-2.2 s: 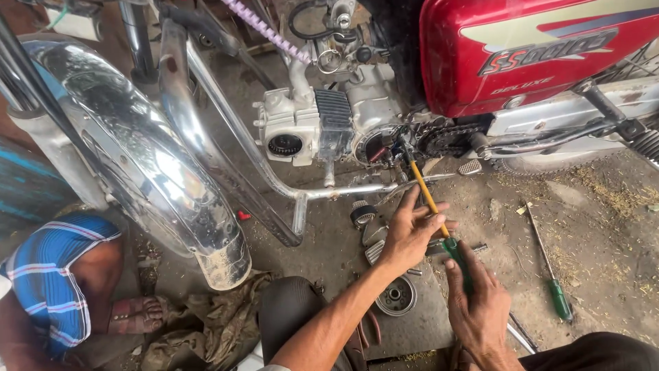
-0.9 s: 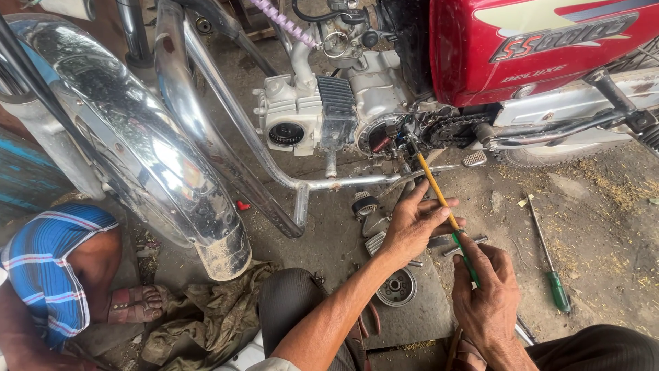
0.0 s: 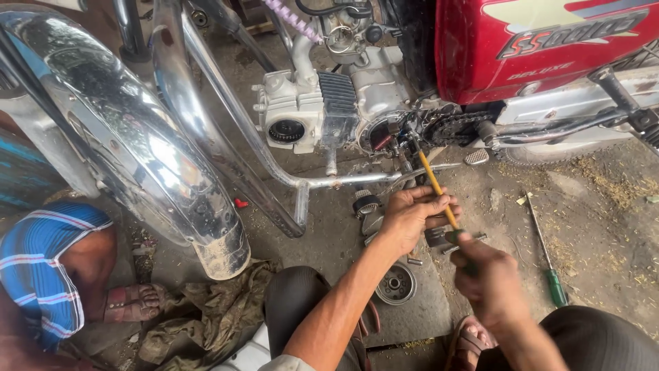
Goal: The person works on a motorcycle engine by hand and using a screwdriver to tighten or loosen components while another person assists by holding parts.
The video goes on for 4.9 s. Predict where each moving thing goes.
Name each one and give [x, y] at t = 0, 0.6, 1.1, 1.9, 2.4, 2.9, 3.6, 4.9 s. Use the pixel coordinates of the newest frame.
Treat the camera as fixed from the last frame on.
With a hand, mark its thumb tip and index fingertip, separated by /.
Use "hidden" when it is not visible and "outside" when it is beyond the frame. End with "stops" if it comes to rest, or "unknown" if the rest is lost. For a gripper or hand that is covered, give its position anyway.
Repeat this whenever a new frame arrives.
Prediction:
green-handled screwdriver with yellow shaft: [446, 206] [441, 203] [440, 205] [439, 201] [432, 203] [434, 199] [436, 202] [412, 221]
left hand: [445, 198]/[449, 190] [442, 191]/[444, 189] [441, 195]/[446, 193] [440, 187]/[444, 187] [433, 188]/[437, 190] [436, 184]/[441, 186] [437, 187]/[441, 189] [412, 202]/[412, 194]
right hand: [465, 240]/[452, 241] [456, 231]/[442, 236] [452, 242]/[459, 234] [457, 232]/[450, 234] [446, 237]/[454, 225] [452, 232]/[457, 220] [449, 237]/[456, 222] [421, 266]/[422, 246]

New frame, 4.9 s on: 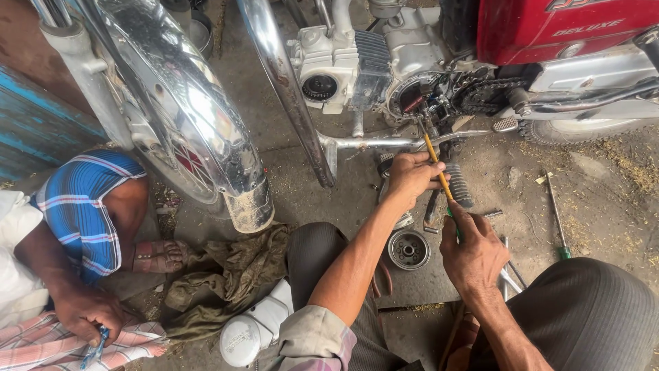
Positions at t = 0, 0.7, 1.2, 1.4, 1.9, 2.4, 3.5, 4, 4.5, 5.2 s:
green-handled screwdriver with yellow shaft: [443, 180] [442, 180] [436, 180] [444, 182] [436, 184] [430, 178] [438, 179] [432, 184] [439, 185] [432, 175]
left hand: [442, 164]/[442, 157] [441, 165]/[441, 158] [438, 165]/[439, 158] [440, 165]/[442, 163] [444, 168]/[445, 165] [434, 162]/[436, 158] [443, 158]/[443, 159] [431, 157]/[434, 161] [443, 151]/[446, 155] [436, 154]/[437, 155]
right hand: [450, 221]/[453, 202] [450, 221]/[452, 204] [443, 218]/[451, 199] [456, 213]/[451, 207] [456, 216]/[455, 209] [434, 218]/[442, 201] [455, 208]/[452, 207] [461, 212]/[450, 215] [459, 213]/[453, 210] [446, 207]/[448, 201]

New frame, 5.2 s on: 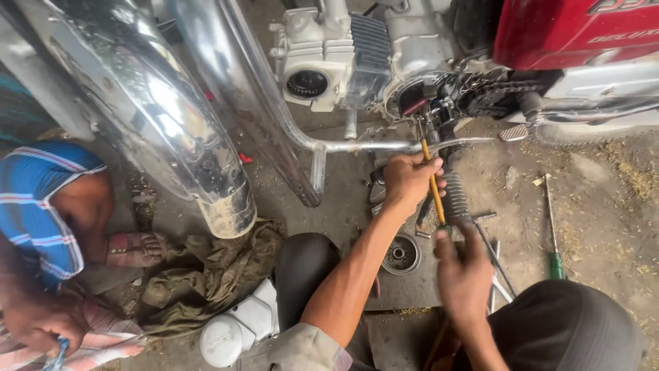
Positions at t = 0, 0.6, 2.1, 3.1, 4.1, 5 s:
green-handled screwdriver with yellow shaft: [435, 190] [439, 192] [447, 199] [444, 198] stops
left hand: [440, 162]/[441, 163] [443, 160]/[444, 161] [435, 149]/[425, 121] [434, 141]/[429, 118] [438, 134]/[435, 122] [441, 130]/[440, 120]
right hand: [449, 234]/[451, 224] [457, 232]/[458, 219] [450, 250]/[464, 230] [443, 244]/[456, 225] [469, 235]/[456, 231] [448, 243]/[457, 225]

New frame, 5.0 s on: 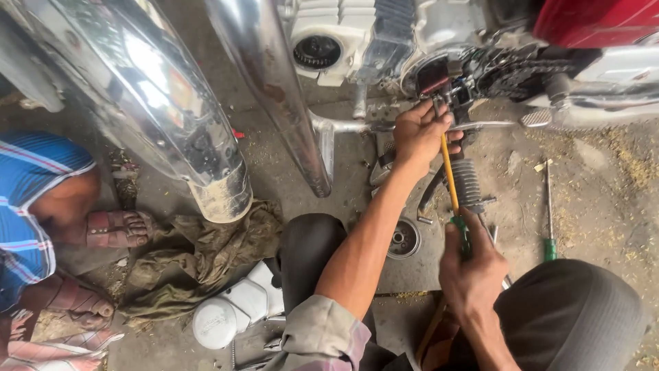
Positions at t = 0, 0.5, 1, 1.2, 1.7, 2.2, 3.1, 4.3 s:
green-handled screwdriver with yellow shaft: [451, 183] [451, 184] [450, 185] [446, 185] [445, 185] [438, 184] stops
left hand: [447, 120]/[446, 110] [448, 126]/[443, 114] [450, 134]/[450, 131] [448, 134]/[446, 132] [444, 131]/[447, 133] [440, 134]/[421, 99] [445, 135]/[422, 99] [444, 131]/[430, 99]
right hand: [454, 232]/[462, 215] [474, 221]/[451, 215] [455, 224]/[442, 223] [455, 217]/[444, 219] [460, 221]/[443, 216] [454, 223]/[430, 207] [449, 220]/[432, 214] [445, 219]/[438, 211]

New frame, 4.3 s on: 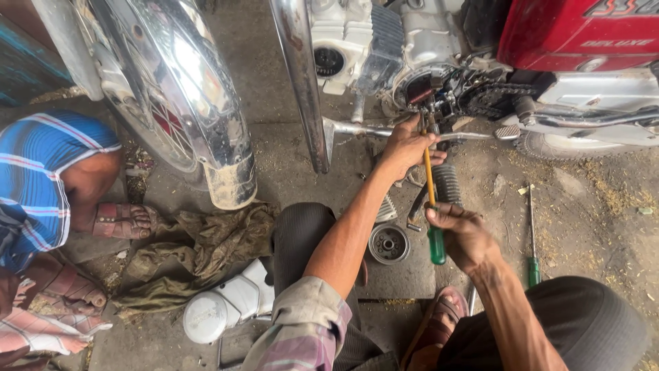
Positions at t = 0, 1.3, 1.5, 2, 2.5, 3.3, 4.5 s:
left hand: [434, 138]/[423, 112] [437, 136]/[437, 122] [437, 139]/[434, 120] stops
right hand: [434, 213]/[428, 208] [437, 228]/[449, 208] [438, 230]/[449, 206] [435, 228]/[446, 206] [443, 230]/[435, 214] [438, 227]/[434, 210] [443, 228]/[442, 211]

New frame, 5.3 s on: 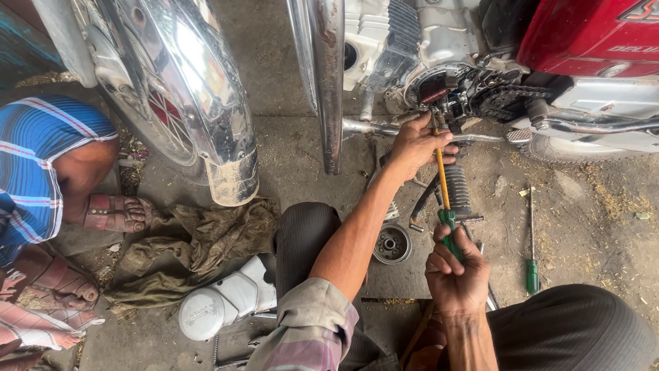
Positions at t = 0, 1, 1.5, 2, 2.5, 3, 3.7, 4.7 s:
left hand: [447, 138]/[436, 113] [446, 137]/[445, 121] [445, 135]/[444, 119] [431, 112]/[434, 113] stops
right hand: [457, 229]/[447, 214] [445, 236]/[452, 213] [443, 237]/[457, 211] [456, 227]/[445, 212] [450, 222]/[441, 208] [449, 221]/[439, 209] stops

